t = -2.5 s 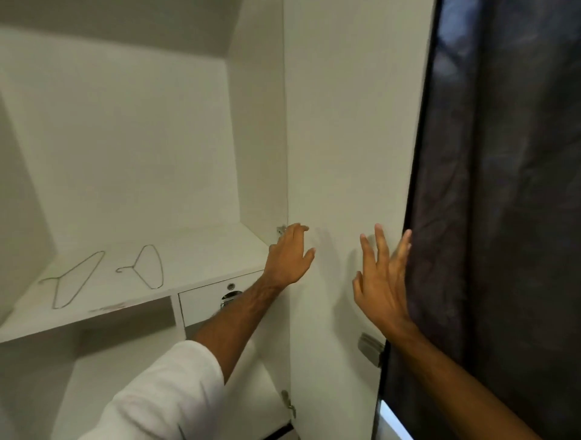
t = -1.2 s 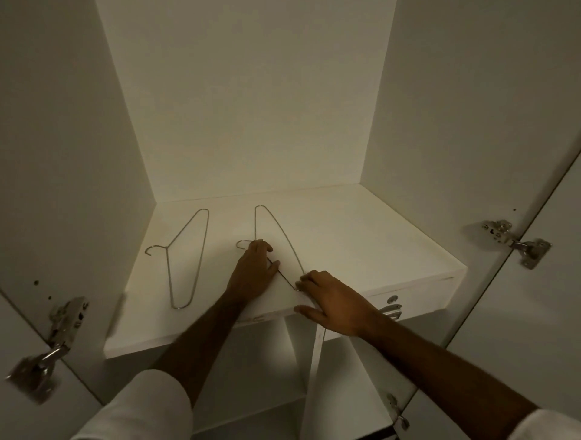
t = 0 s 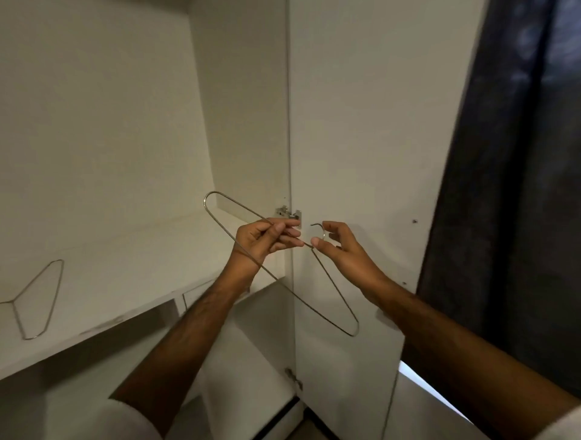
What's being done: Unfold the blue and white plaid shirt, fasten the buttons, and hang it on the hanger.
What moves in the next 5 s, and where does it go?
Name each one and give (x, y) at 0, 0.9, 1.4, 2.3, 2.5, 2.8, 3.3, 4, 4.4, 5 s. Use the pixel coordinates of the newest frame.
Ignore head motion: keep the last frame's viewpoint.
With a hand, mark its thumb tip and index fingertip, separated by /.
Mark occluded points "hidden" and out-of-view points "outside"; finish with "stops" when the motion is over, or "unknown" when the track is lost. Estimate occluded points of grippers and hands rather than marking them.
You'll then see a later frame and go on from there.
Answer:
left hand: (283, 224)/(296, 223) outside unknown
right hand: (311, 239)/(318, 226) outside unknown

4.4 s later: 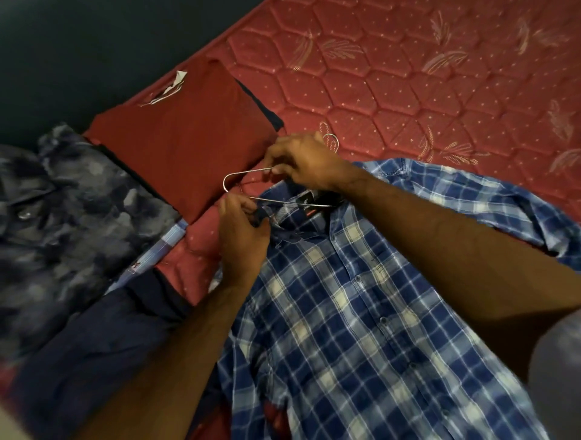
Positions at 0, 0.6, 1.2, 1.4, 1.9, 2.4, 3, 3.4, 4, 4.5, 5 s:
wire clothes hanger: (304, 191) (305, 206) (313, 217) (312, 214) (318, 195) (316, 190) (296, 183) stops
blue and white plaid shirt: (372, 318) (380, 323) (381, 322) (381, 321) (377, 320) (372, 312) (369, 308) (364, 305) (371, 309) (369, 310) (378, 309)
left hand: (265, 219)/(255, 211) (251, 210)/(256, 204) (248, 217)/(253, 213) (258, 215)/(257, 205) (277, 239)/(278, 218) (274, 266)/(297, 230) (289, 250)/(299, 217) (302, 209)/(300, 200) (300, 202)/(300, 206) stops
right hand: (276, 171)/(267, 172) (300, 188)/(298, 188) (307, 204)/(307, 205) (312, 196)/(306, 200) (318, 169)/(317, 163) (313, 164)/(306, 164) (312, 137)/(324, 139) (317, 215)/(324, 201) (328, 201)/(333, 204) (312, 205)/(315, 214) (304, 212)/(309, 213)

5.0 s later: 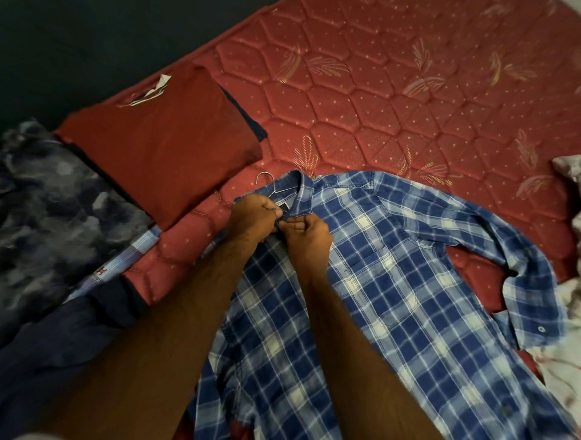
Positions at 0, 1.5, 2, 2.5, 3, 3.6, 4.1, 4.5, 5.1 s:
wire clothes hanger: (276, 194) (276, 194) (276, 195) (283, 188) (552, 133) hidden hidden hidden hidden
blue and white plaid shirt: (354, 322) (361, 326) (353, 325) (331, 337) outside hidden hidden hidden hidden
left hand: (277, 210)/(279, 213) (273, 215)/(269, 205) (269, 210)/(265, 192) (270, 204)/(262, 206) (486, 174)/(503, 153) unknown
right hand: (283, 223)/(288, 225) (289, 222)/(293, 224) (292, 223)/(298, 223) (318, 233)/(311, 222) outside unknown

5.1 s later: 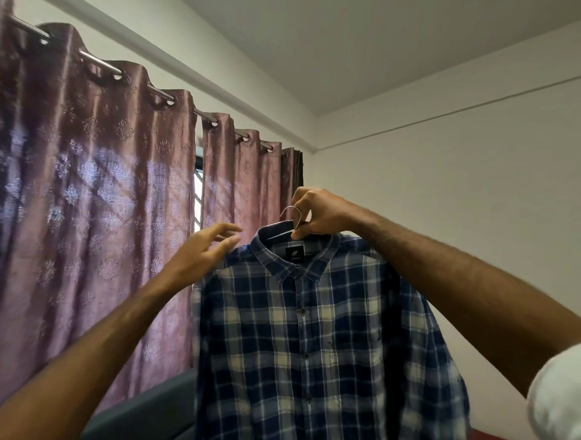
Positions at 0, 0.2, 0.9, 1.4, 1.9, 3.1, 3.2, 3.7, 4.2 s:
wire clothes hanger: (293, 232) (287, 234) (284, 229) (170, 206) outside hidden hidden hidden hidden
blue and white plaid shirt: (304, 349) (307, 351) (289, 349) (173, 342) outside hidden hidden hidden hidden
left hand: (243, 240)/(244, 234) (260, 223)/(260, 228) (239, 241)/(234, 248) (96, 212)/(84, 220) outside unknown
right hand: (292, 237)/(296, 227) (286, 241)/(289, 229) (278, 232)/(285, 216) (225, 223)/(225, 231) outside unknown

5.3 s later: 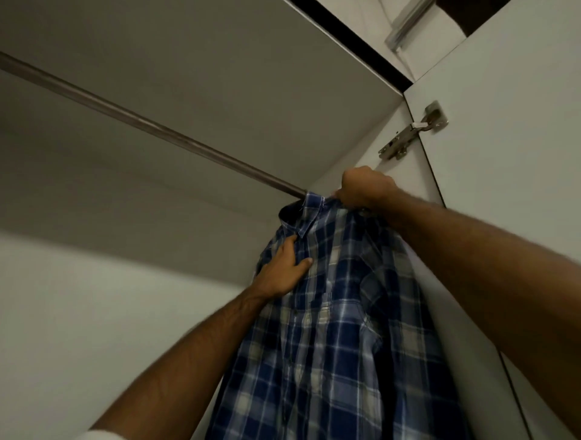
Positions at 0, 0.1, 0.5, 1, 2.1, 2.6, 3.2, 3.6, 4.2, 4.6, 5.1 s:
blue and white plaid shirt: (318, 327) (319, 328) (330, 331) (327, 394) (321, 426) (329, 420) (324, 426) (291, 426) (302, 429) (302, 429) hidden
left hand: (314, 257)/(296, 234) (313, 248)/(298, 228) (324, 249)/(304, 224) (322, 318)/(298, 284) (397, 376)/(408, 379) (343, 340)/(348, 349) outside/(356, 412) outside outside unknown
right hand: (334, 194)/(348, 195) (338, 185)/(352, 190) (344, 206)/(358, 199) (372, 295)/(382, 246) (402, 344)/(394, 285) (402, 309)/(391, 281) (398, 331)/(353, 280) outside unknown

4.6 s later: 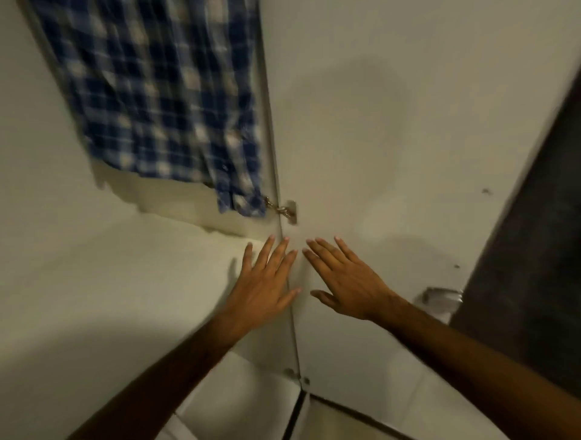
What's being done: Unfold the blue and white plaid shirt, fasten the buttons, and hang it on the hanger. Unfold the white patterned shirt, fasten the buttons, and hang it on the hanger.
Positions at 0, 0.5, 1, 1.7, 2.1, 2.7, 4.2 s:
left hand: (298, 287)/(288, 253) outside unknown
right hand: (313, 294)/(312, 253) outside unknown

